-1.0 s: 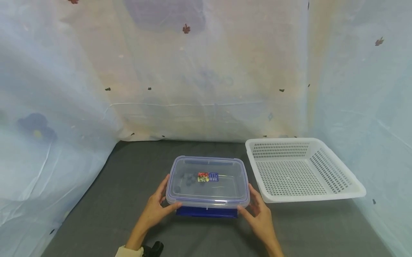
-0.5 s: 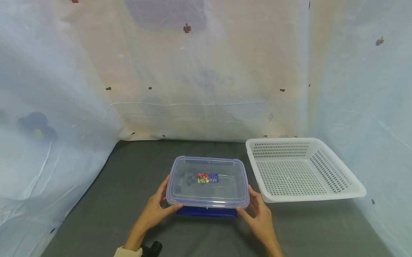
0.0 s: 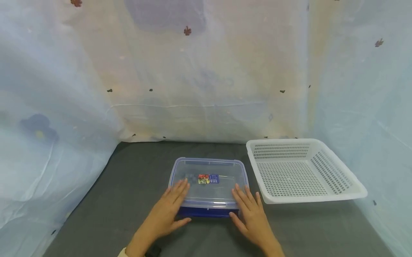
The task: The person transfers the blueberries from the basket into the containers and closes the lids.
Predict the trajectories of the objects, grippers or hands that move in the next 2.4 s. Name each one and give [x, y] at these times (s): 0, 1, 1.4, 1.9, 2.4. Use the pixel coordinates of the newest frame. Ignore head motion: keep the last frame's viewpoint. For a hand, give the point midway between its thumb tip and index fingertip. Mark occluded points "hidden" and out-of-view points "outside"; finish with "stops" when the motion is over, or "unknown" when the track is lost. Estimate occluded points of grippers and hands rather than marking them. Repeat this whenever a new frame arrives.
clear plastic lid with colorful label: [209, 182] [208, 183] [205, 184] [200, 185] [200, 186]
clear plastic container with blue latches: [208, 192] [208, 192] [205, 194] [200, 195] [200, 194]
left hand: [186, 204] [190, 203] [186, 205] [176, 173] [176, 161]
right hand: [229, 203] [225, 205] [222, 209] [215, 170] [214, 163]

